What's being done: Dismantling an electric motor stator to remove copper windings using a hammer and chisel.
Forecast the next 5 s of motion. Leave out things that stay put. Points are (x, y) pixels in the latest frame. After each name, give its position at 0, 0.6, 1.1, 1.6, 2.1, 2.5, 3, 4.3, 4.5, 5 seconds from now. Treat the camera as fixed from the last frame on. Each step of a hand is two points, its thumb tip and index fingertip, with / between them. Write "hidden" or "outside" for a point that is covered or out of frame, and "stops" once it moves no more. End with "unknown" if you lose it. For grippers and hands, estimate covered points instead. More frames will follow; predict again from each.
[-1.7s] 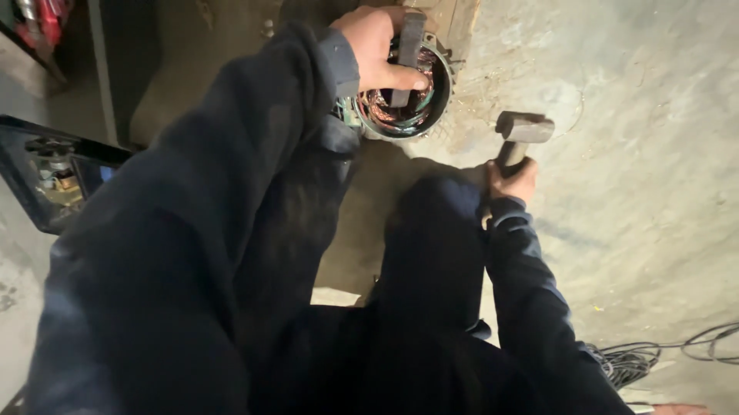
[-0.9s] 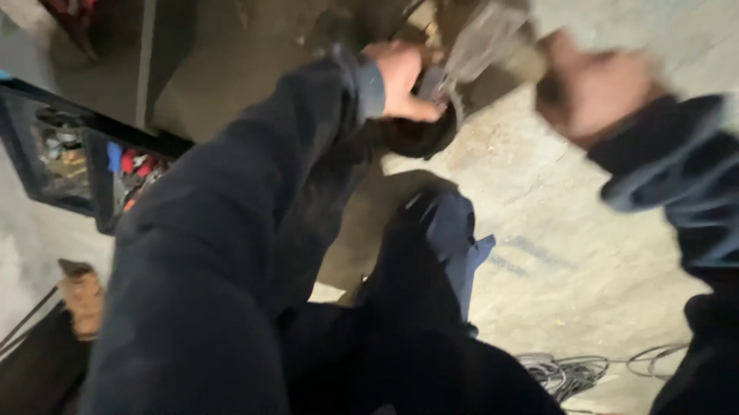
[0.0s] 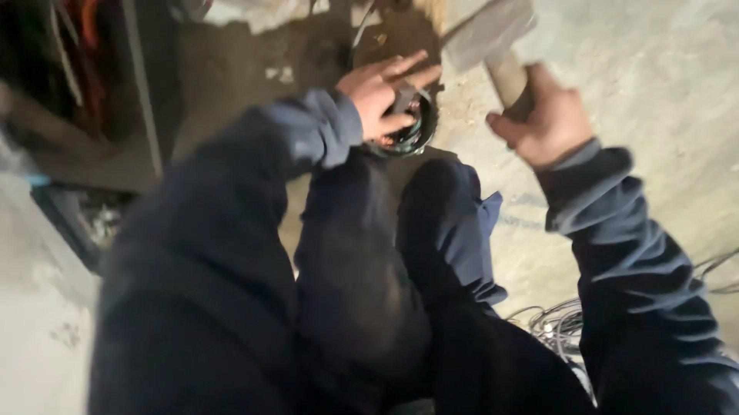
short sledge hammer with wooden handle: (505, 69) (499, 108) (508, 103) (551, 121) (620, 101) (599, 102) (661, 149) (522, 138) (702, 110) (696, 141)
flat steel chisel: (403, 101) (404, 89) (415, 101) (425, 137) (429, 131) (425, 143) (420, 139) (455, 119) (458, 127) (456, 118)
motor stator with copper windings: (400, 115) (410, 81) (425, 81) (407, 95) (413, 132) (404, 136) (394, 137) (422, 112) (419, 116) (414, 108)
left hand: (409, 119)/(438, 66) (424, 107)/(421, 89) (437, 117)/(429, 100) (430, 145)/(426, 123) (431, 146)/(418, 124) (426, 151)/(433, 123) (413, 159)/(407, 130) (459, 121)/(452, 91) (464, 119)/(458, 97) (464, 121)/(454, 89)
right hand: (495, 113)/(519, 75) (493, 144)/(504, 122) (499, 131)/(507, 113) (533, 144)/(555, 100) (551, 157)/(569, 119) (540, 158)/(558, 123) (606, 180)/(623, 150) (518, 166)/(521, 147) (648, 137)/(687, 104) (667, 139)/(662, 135)

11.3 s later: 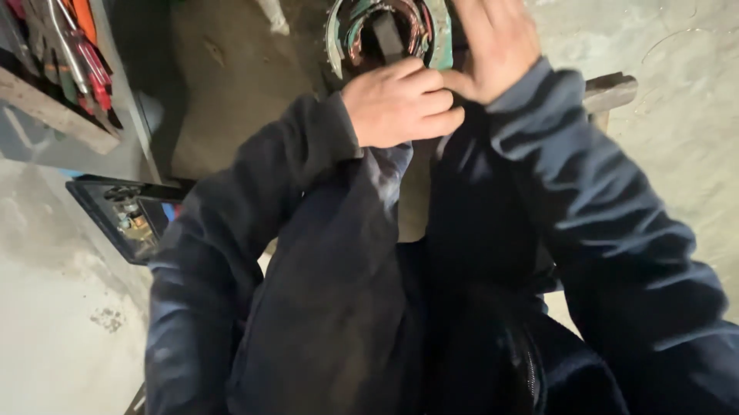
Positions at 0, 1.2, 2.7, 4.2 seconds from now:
short sledge hammer with wooden handle: (600, 113) (600, 113) (600, 113) (620, 88)
flat steel chisel: (394, 52) (386, 65) (422, 99) (430, 49)
motor stator with copper windings: hidden (382, 42) (398, 39) outside
left hand: (435, 121)/(460, 112) (431, 107)/(469, 73) (432, 98)/(473, 73) (453, 44)/outside

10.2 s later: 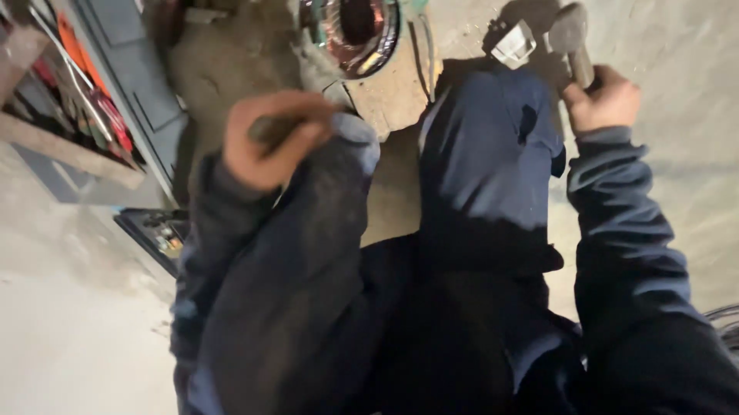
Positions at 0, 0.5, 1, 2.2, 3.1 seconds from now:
short sledge hammer with wooden handle: (577, 55) (638, 138) stops
flat steel chisel: (275, 129) (358, 155) hidden (396, 54) (424, 141)
motor stator with copper windings: (356, 25) (356, 25) hidden (393, 31) (391, 27)
left hand: (315, 124)/(327, 111) (373, 153)/(389, 139) (393, 146)/(411, 134) (329, 27)/outside (359, 20)/(366, 5)

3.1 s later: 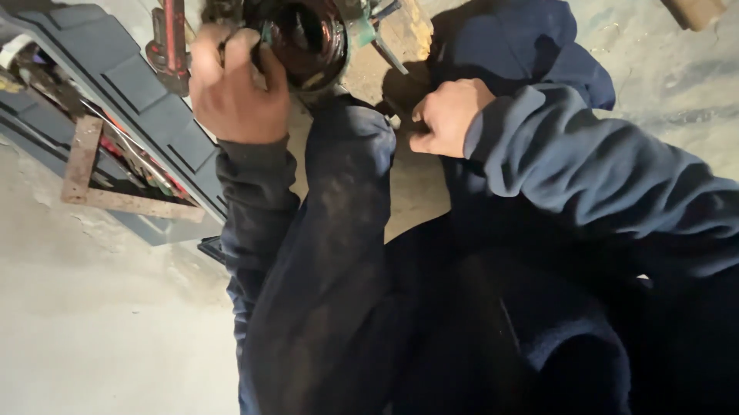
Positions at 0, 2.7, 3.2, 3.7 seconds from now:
flat steel chisel: (404, 122) (385, 110) (335, 80) (353, 72)
motor stator with copper windings: (296, 39) hidden (307, 78) (314, 77)
right hand: (416, 141)/(427, 126) (403, 122)/(400, 99) (361, 98)/(356, 70) (360, 87)/(355, 45)

